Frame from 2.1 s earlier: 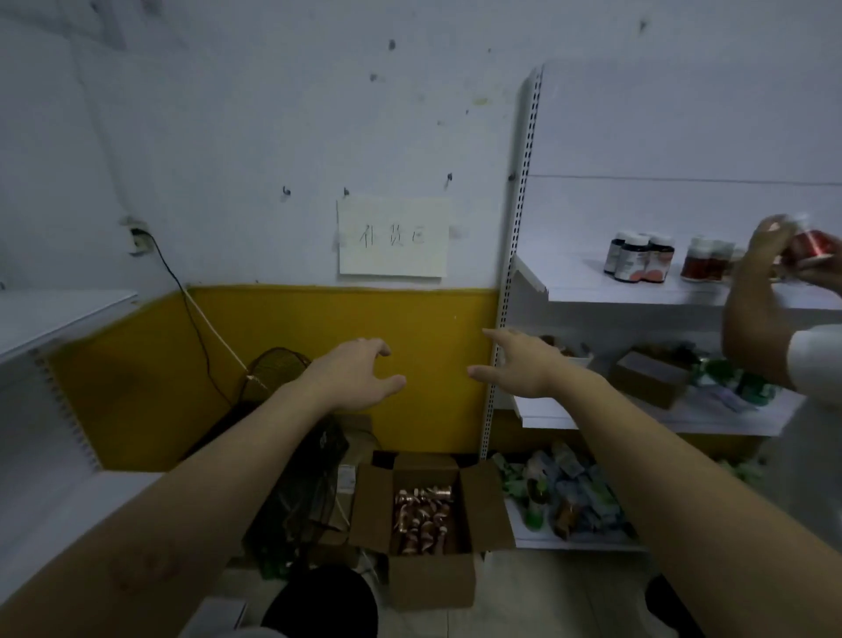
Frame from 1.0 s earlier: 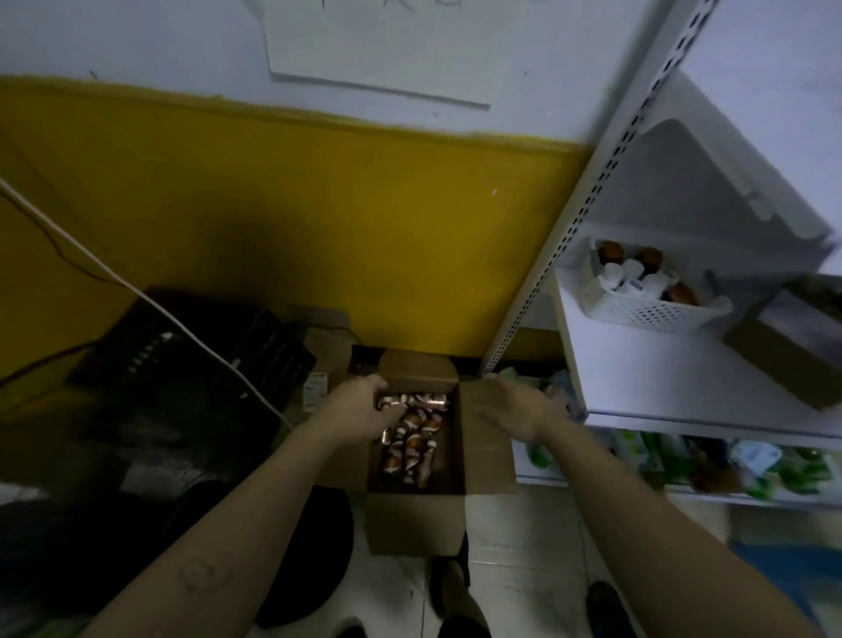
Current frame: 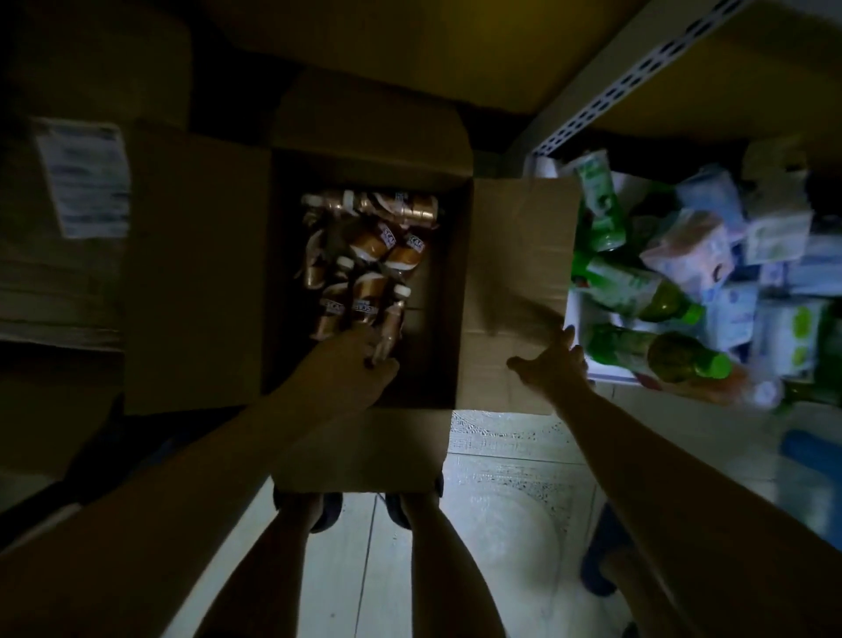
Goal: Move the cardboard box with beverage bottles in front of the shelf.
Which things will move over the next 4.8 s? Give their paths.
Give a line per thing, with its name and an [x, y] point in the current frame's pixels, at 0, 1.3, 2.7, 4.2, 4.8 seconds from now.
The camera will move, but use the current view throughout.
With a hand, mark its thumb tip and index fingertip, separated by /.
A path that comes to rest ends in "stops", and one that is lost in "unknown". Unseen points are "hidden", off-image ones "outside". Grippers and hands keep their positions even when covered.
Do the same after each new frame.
open cardboard box: [366, 289] [371, 292] hidden outside outside
left hand: [397, 364]/[388, 344] [269, 324]/[246, 350] unknown
right hand: [505, 360]/[573, 329] [415, 327]/[454, 340] unknown

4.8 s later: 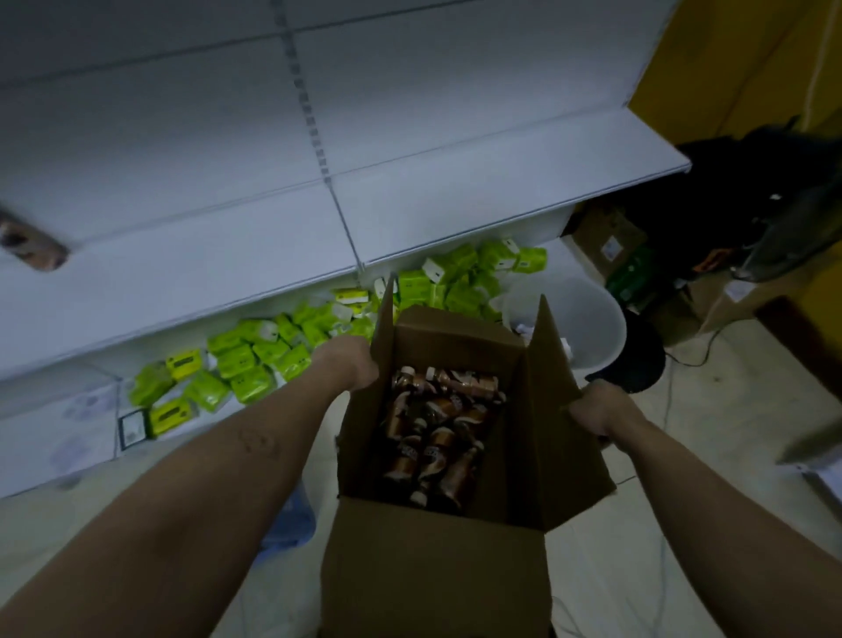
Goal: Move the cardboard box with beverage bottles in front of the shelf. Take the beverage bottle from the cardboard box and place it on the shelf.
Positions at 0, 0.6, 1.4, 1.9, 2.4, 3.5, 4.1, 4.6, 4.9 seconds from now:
open cardboard box: [447, 460] [425, 422] [387, 468] stops
brown Nescafe bottle: [397, 414] [397, 414] [397, 414] [397, 414] [365, 431] [419, 426] [295, 269] [100, 241] [60, 233]
brown Nescafe bottle: [459, 475] [459, 475] [459, 475] [459, 475] [459, 475] [419, 460] [315, 291] [117, 242] [85, 237]
left hand: [372, 363]/[355, 365] [392, 334]/[376, 336] [379, 404]/[364, 408] [330, 425]/[341, 414] [356, 434]/[366, 426] [399, 440]/[417, 423] [281, 299]/[283, 260] [119, 259]/[94, 213] [85, 237]/[42, 186]
right hand: [572, 409]/[575, 424] [515, 435]/[519, 447] [415, 525]/[417, 534] [339, 474]/[359, 480] [363, 465]/[372, 473] [394, 448]/[418, 461] [284, 301]/[309, 290] [123, 250]/[141, 224] [99, 250]/[115, 223]

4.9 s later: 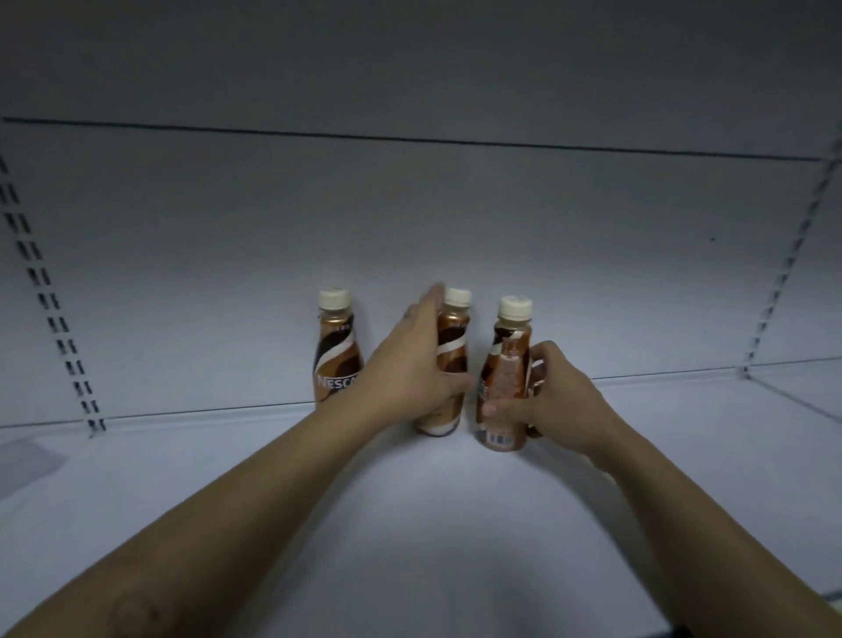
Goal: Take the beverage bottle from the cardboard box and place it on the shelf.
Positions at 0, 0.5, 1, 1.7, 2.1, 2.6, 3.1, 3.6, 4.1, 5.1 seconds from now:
brown Nescafe bottle: [446, 364] [420, 362] [391, 364] stops
brown Nescafe bottle: [505, 375] [467, 353] [437, 357] [429, 362] [445, 361] stops
brown Nescafe bottle: outside outside outside outside outside outside outside outside outside [531, 351]
brown Nescafe bottle: outside outside outside outside outside outside outside outside outside [582, 360]
left hand: [476, 379]/[452, 287] [445, 312]/[442, 280] [414, 317]/[420, 269] [451, 317]/[442, 269] outside outside outside outside outside [551, 328]/[540, 297]
right hand: [481, 411]/[511, 368] [442, 385]/[464, 351] [433, 396]/[458, 359] [442, 388]/[489, 338] outside unknown

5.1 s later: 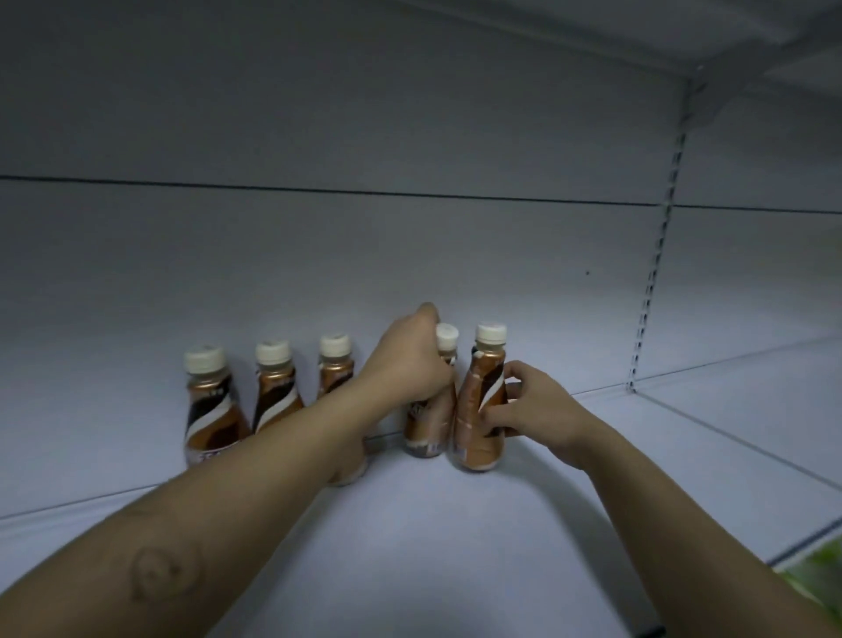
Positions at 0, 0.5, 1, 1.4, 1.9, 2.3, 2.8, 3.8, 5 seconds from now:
brown Nescafe bottle: [432, 395] [389, 408] [387, 413] [396, 390] stops
brown Nescafe bottle: [482, 399] [438, 396] [434, 396] [448, 387] stops
brown Nescafe bottle: outside outside outside outside outside outside outside outside [513, 396]
brown Nescafe bottle: outside outside outside outside outside outside outside outside [564, 410]
left hand: [451, 368]/[439, 338] [405, 363]/[402, 333] [401, 355]/[393, 334] [586, 402]/[576, 330] outside outside outside outside [541, 366]/[533, 334]
right hand: [482, 426]/[485, 393] [448, 420]/[440, 388] [435, 422]/[434, 379] [597, 423]/[615, 343] outside outside outside outside [566, 448]/[559, 405]

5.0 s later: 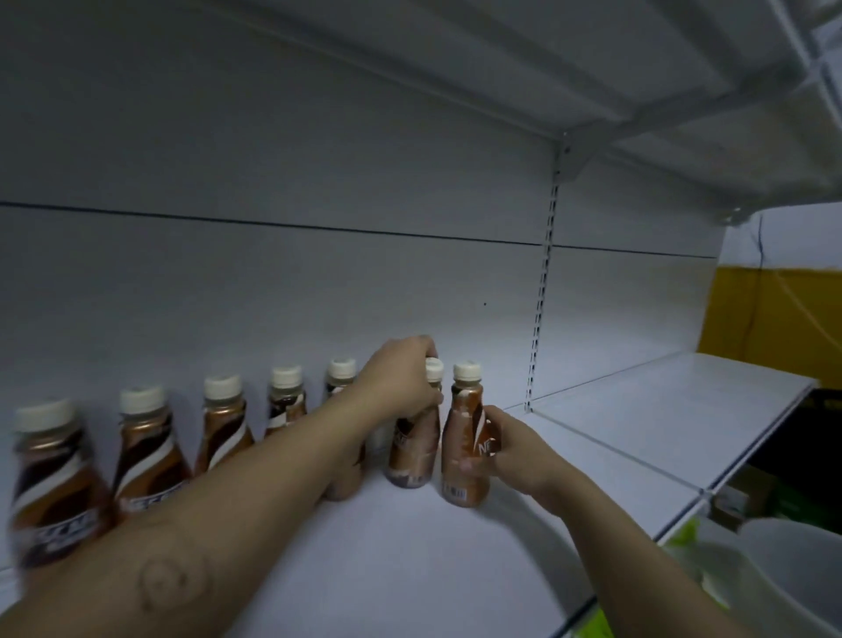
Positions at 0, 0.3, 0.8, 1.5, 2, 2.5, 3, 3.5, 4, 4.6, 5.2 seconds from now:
brown Nescafe bottle: [417, 426] [389, 424] [382, 421] stops
brown Nescafe bottle: [464, 435] [435, 416] [422, 412] stops
brown Nescafe bottle: outside outside outside outside outside outside outside outside [524, 422] [461, 405] [455, 393]
brown Nescafe bottle: outside outside outside outside outside outside outside outside [571, 427] [501, 404] [486, 390]
left hand: [442, 394]/[435, 364] [407, 374]/[385, 363] [491, 393]/[474, 361] outside outside outside outside outside/[833, 453] [555, 440]/[517, 401] [481, 370]/[468, 346] [451, 357]/[445, 317]
right hand: [467, 473]/[461, 430] [433, 450]/[439, 414] [467, 434]/[498, 391] outside outside outside outside outside [566, 451]/[577, 444] [496, 425]/[505, 405] [481, 402]/[515, 380]

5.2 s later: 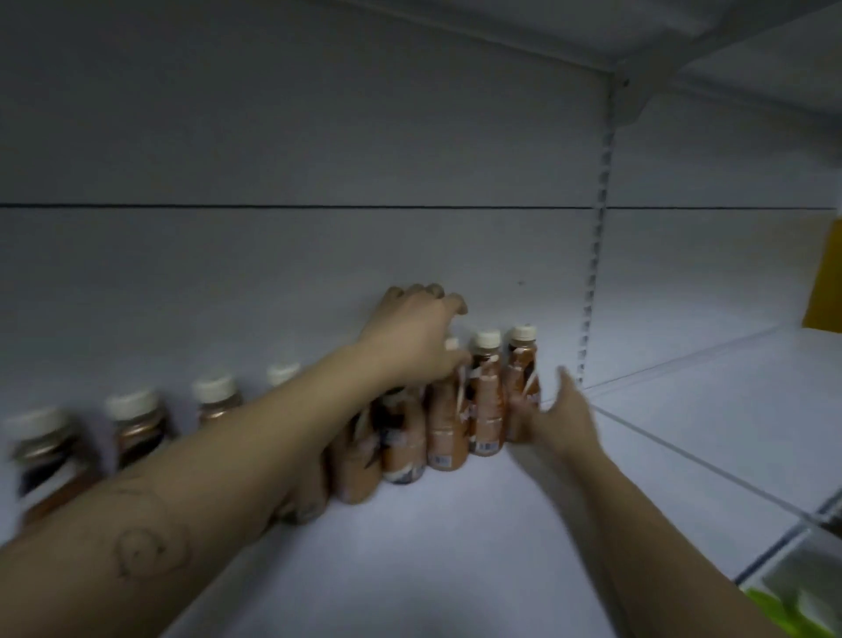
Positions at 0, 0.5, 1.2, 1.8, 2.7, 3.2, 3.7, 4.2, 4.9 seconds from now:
brown Nescafe bottle: [142, 441] [142, 441] [137, 490] [155, 507] stops
brown Nescafe bottle: [221, 414] [221, 414] [209, 468] [220, 481] stops
left hand: [471, 349]/[466, 302] [165, 396]/[158, 342] [167, 424]/[157, 387] [287, 401]/[282, 348] [321, 394]/[280, 364] [306, 399]/[286, 364] [306, 397]/[286, 360] [340, 369]/[325, 325] [413, 365]/[427, 340]
right hand: [514, 397]/[557, 370] [236, 394]/[252, 334] [195, 414]/[202, 359] [331, 357]/[341, 327] [315, 367]/[345, 338] [329, 363]/[338, 342] [322, 367]/[333, 345] [381, 300]/[401, 273] [425, 344]/[442, 325]

